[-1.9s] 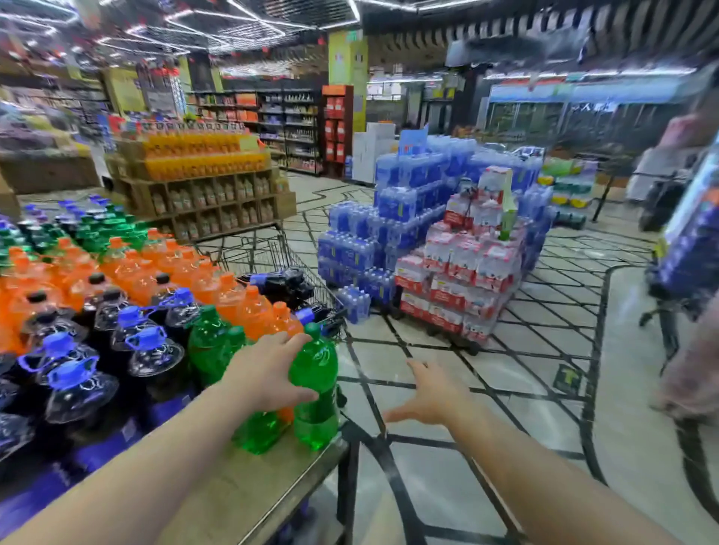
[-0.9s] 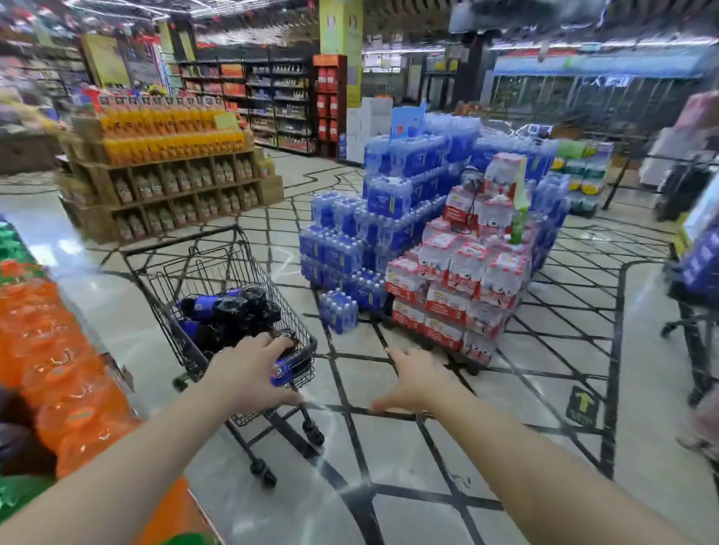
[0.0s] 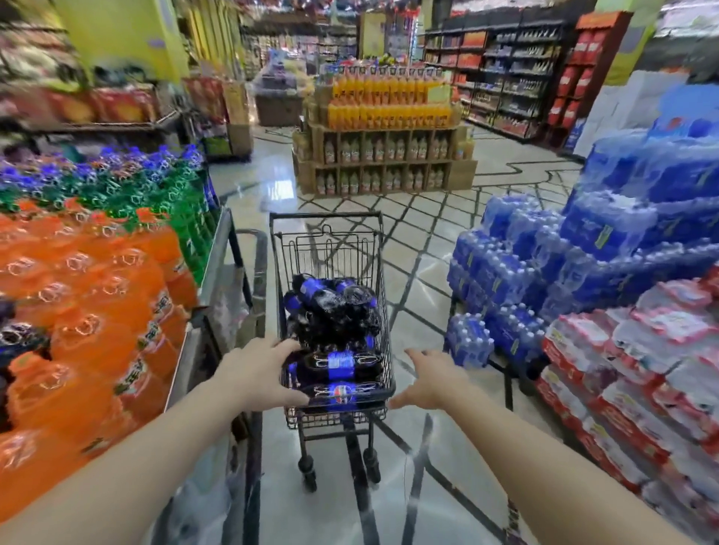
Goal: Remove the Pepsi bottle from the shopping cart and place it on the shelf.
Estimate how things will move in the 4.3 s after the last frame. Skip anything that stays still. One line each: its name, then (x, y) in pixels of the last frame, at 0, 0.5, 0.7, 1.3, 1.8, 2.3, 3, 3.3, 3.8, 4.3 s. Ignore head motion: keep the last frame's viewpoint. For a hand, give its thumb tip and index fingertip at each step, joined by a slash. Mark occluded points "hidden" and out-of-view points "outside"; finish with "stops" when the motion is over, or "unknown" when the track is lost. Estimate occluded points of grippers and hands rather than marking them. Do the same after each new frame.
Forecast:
large Pepsi bottle with blue label: (321, 300) (321, 300) (321, 300) (321, 300) (316, 294) (314, 301) (312, 290) (321, 280) (324, 272) (306, 284)
left hand: (312, 399)/(301, 342) (294, 309)/(289, 275) (293, 296)/(288, 270) (304, 284)/(296, 269) (308, 281)/(294, 282) (315, 271)/(300, 285) (311, 254)/(292, 271) (315, 249)/(298, 260) (313, 233)/(284, 252) (295, 241)/(249, 271)
right hand: (386, 403)/(407, 348) (346, 316)/(368, 285) (334, 303)/(357, 277) (327, 289)/(345, 277) (312, 299)/(335, 287) (306, 299)/(332, 287) (312, 296)/(331, 279) (321, 289)/(341, 267) (338, 288)/(345, 258) (336, 304)/(330, 260)

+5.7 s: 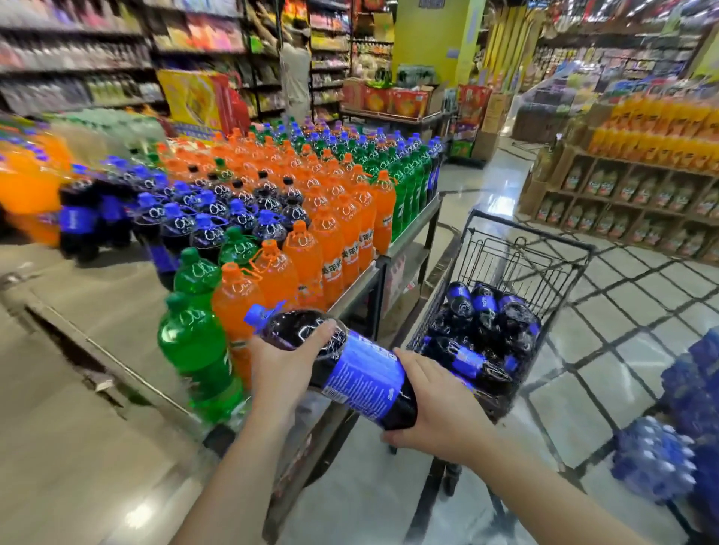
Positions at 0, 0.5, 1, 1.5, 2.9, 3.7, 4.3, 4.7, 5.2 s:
large Pepsi bottle with blue label: (348, 369) (146, 434) outside outside (115, 214) (145, 226) (151, 229) (119, 216) (114, 222)
left hand: (331, 316)/(290, 321) (88, 390)/(38, 394) outside outside (105, 196)/(96, 190) (128, 216)/(137, 193) (137, 224)/(143, 199) (129, 218)/(145, 196) (104, 209)/(126, 178)
right hand: (381, 433)/(391, 345) (199, 505)/(204, 394) outside outside (116, 247)/(149, 223) (135, 257)/(170, 250) (140, 260)/(163, 254) (119, 247)/(142, 247) (86, 254)/(123, 251)

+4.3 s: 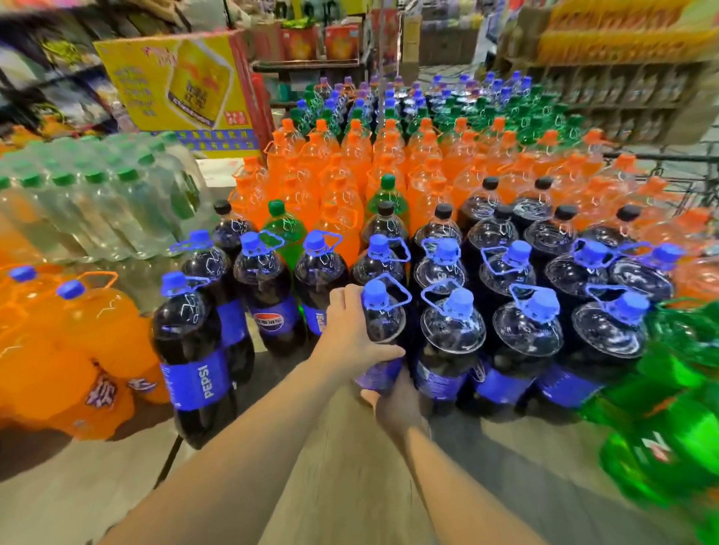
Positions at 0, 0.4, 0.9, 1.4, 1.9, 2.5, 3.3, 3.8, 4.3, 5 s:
large Pepsi bottle with blue label: (381, 343) (370, 354) (366, 369) (366, 369) hidden hidden hidden hidden hidden hidden
left hand: (403, 352)/(368, 302) (404, 352)/(367, 295) (407, 366)/(405, 285) outside/(652, 415) outside outside outside outside outside outside/(688, 202)
right hand: (370, 397)/(388, 369) (381, 405)/(406, 383) (474, 478)/(548, 436) outside outside outside outside outside outside outside

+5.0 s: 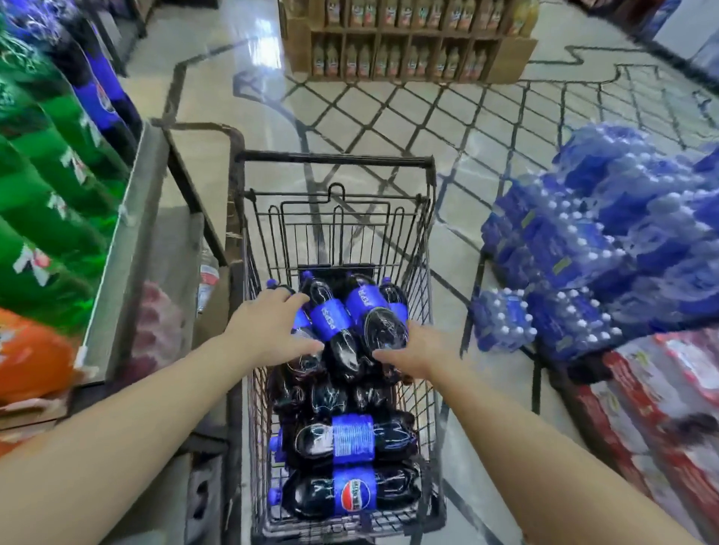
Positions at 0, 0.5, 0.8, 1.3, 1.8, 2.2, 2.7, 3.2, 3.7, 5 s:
large Pepsi bottle with blue label: (372, 311) (372, 311) (372, 315) (370, 328) (359, 332) (344, 355) (320, 398) outside outside hidden
left hand: (324, 342)/(307, 293) (327, 315)/(310, 285) (338, 328)/(321, 301) (376, 274)/(361, 286) (364, 284)/(353, 286) (334, 314)/(315, 310) (293, 360)/(268, 340) outside/(222, 506) unknown
right hand: (369, 355)/(402, 340) (350, 312)/(383, 321) (358, 317)/(382, 319) (361, 339)/(386, 335) (356, 349)/(382, 333) (348, 392)/(367, 352) (326, 488)/(357, 393) outside unknown

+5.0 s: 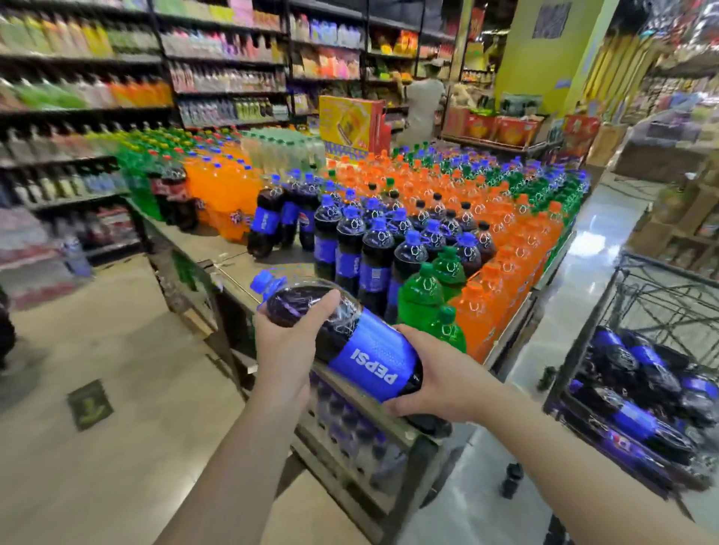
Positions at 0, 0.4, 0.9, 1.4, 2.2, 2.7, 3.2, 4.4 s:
large Pepsi bottle with blue label: (362, 349) (257, 314) (239, 242) (257, 217) (288, 210) (296, 220) (308, 223) (298, 216)
left hand: (340, 296)/(302, 292) (227, 268)/(197, 276) (219, 215)/(191, 221) (249, 194)/(229, 198) (288, 203)/(285, 189) (292, 215)/(294, 199) (302, 217)/(313, 201) (302, 218)/(311, 189)
right hand: (382, 408)/(384, 327) (281, 353)/(277, 296) (256, 268)/(248, 231) (267, 239)/(271, 219) (294, 219)/(300, 221) (300, 236)/(305, 236) (297, 241)/(317, 244) (299, 253)/(328, 253)

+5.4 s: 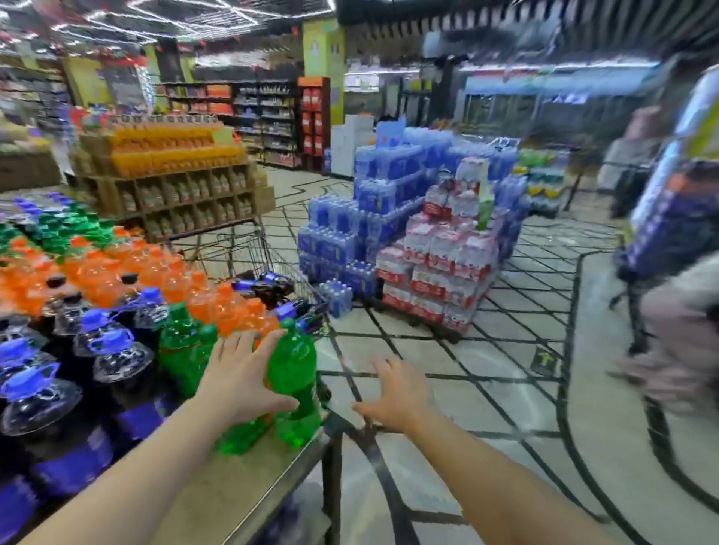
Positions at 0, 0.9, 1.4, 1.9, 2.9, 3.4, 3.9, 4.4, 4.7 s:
left hand: (303, 404)/(286, 325) (354, 280)/(335, 255) (341, 260)/(310, 252) (325, 251)/(295, 247) (264, 258)/(248, 259) (253, 272)/(238, 282) (247, 276)/(232, 287) (250, 274)/(244, 287) (249, 267)/(239, 280)
right hand: (352, 402)/(370, 358) (370, 293)/(380, 268) (356, 271)/(355, 252) (336, 259)/(330, 245) (274, 262)/(274, 255) (256, 286)/(259, 279) (254, 289)/(262, 282) (256, 292)/(265, 283) (260, 291)/(265, 282)

